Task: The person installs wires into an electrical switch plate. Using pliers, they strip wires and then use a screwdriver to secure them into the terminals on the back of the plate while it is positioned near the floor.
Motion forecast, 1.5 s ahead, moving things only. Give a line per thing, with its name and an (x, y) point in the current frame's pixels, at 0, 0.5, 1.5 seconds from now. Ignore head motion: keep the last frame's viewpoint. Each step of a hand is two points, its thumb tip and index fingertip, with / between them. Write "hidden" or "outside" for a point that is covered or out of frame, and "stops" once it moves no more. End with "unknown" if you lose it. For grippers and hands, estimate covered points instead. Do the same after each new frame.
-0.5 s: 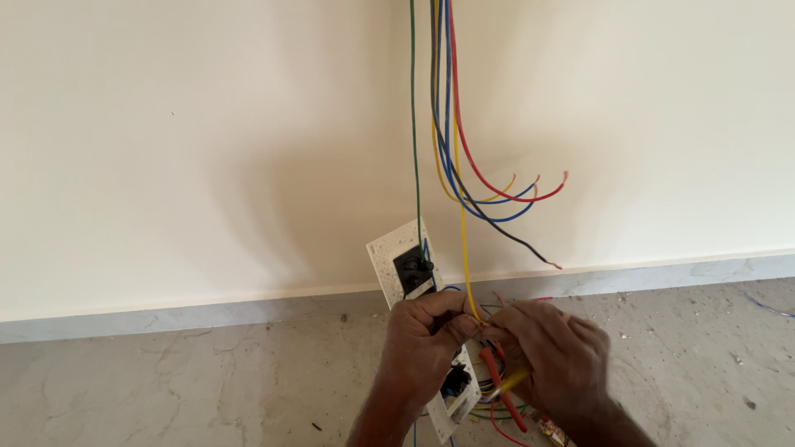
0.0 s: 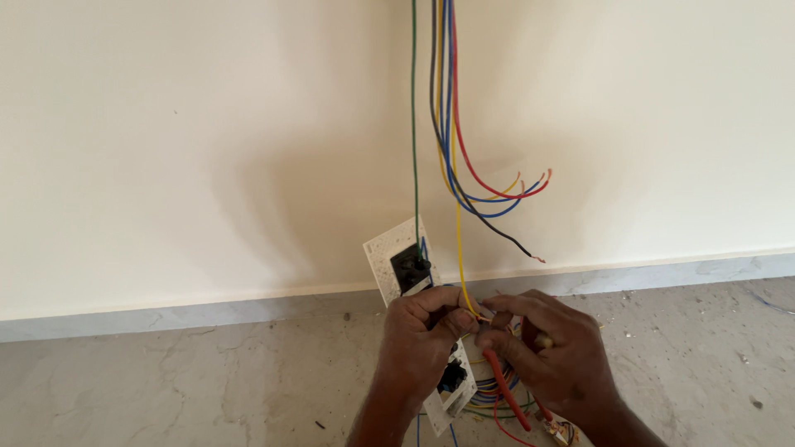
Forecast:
white switch plate: (420, 323) (430, 307) (472, 319)
yellow screwdriver: (543, 341) (533, 341) (590, 319)
long yellow wire: (460, 248) (467, 248) (437, 259)
short red wire: hidden (459, 321) (484, 334)
left hand: (472, 315)/(482, 306) (417, 281)/(413, 282) (510, 348)/(504, 314)
right hand: (487, 337)/(490, 300) (491, 318)/(497, 322) (563, 293)/(542, 285)

